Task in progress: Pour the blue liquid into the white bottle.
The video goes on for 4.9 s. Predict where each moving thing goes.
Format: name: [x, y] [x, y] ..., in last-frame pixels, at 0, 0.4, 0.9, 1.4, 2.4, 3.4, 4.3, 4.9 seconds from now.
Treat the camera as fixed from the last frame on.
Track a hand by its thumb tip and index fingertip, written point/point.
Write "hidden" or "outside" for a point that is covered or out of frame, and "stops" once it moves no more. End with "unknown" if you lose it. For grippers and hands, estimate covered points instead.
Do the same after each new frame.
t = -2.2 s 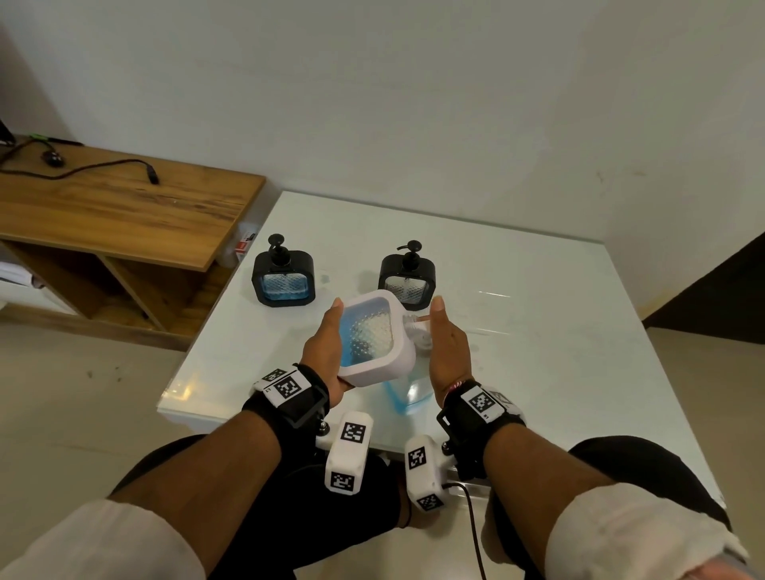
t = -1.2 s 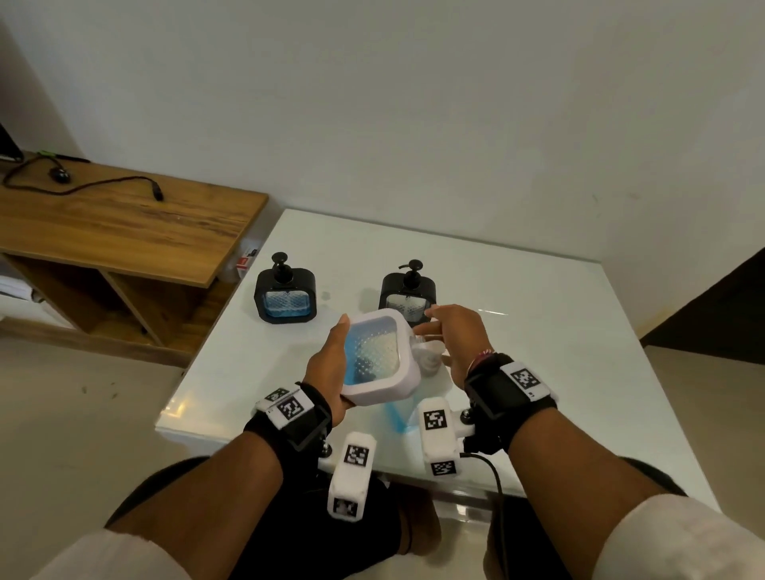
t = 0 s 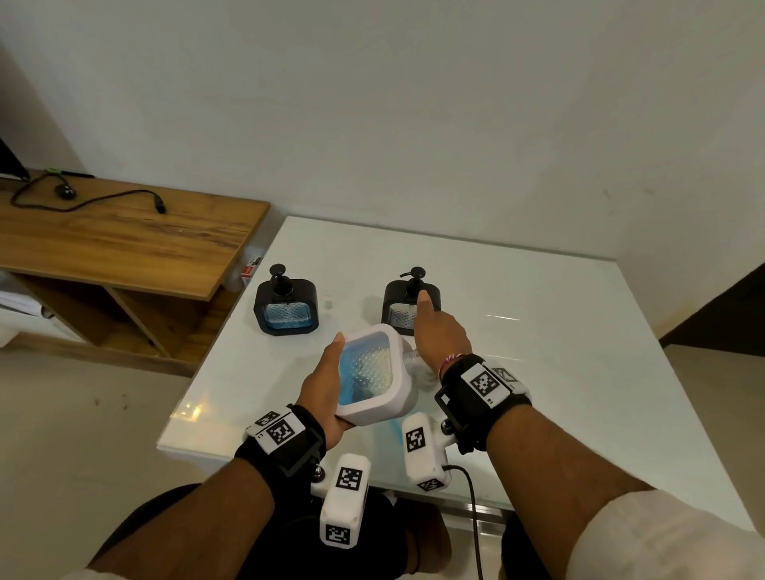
right hand: [425, 292]/[417, 320] [425, 292]/[415, 322] [427, 293]/[417, 317] [423, 290]/[415, 324] [415, 295]/[406, 323] stops

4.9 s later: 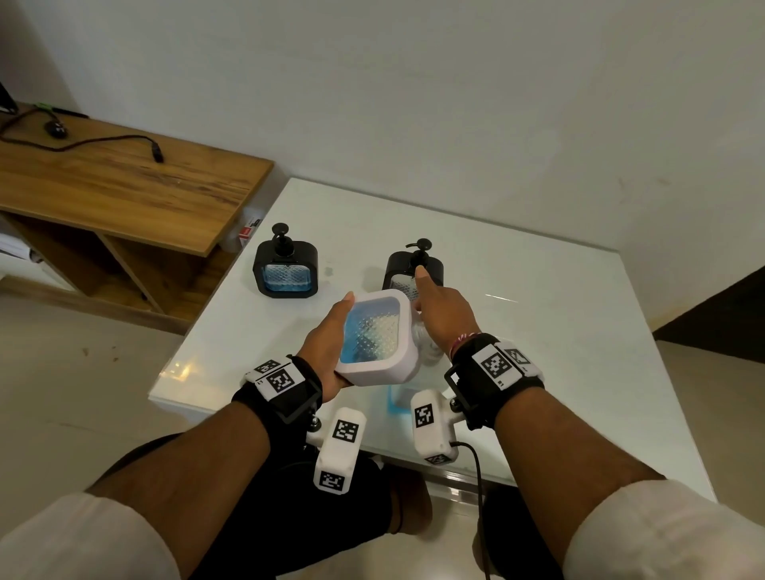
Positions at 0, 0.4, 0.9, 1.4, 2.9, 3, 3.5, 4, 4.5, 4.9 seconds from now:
right hand: [422, 268]/[411, 299] [423, 266]/[409, 302] [421, 265]/[408, 300] [425, 263]/[410, 299] [424, 266]/[409, 302] [425, 269]/[410, 302] [421, 270]/[410, 306] stops

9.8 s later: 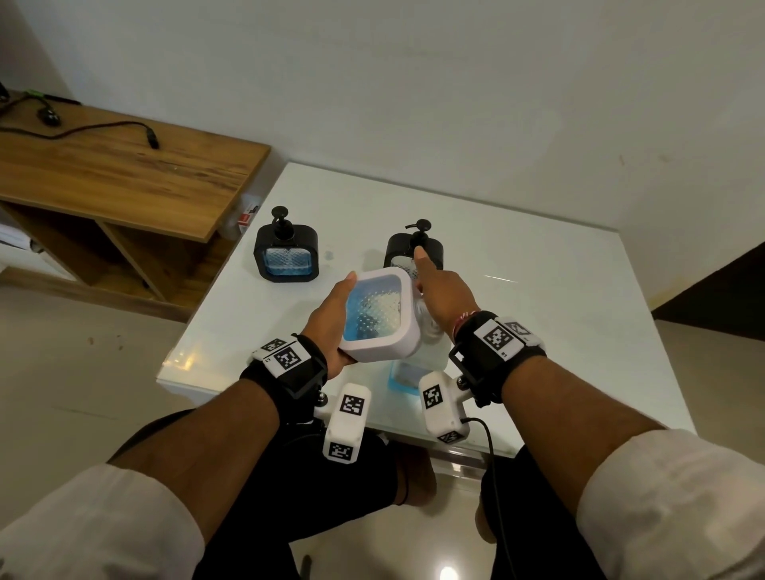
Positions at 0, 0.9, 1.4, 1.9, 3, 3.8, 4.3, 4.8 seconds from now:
right hand: [420, 248]/[407, 288] [416, 249]/[408, 273] [418, 251]/[409, 283] [418, 252]/[412, 283] [426, 249]/[414, 280] [434, 254]/[424, 285] [437, 246]/[426, 276] [438, 248]/[426, 273]

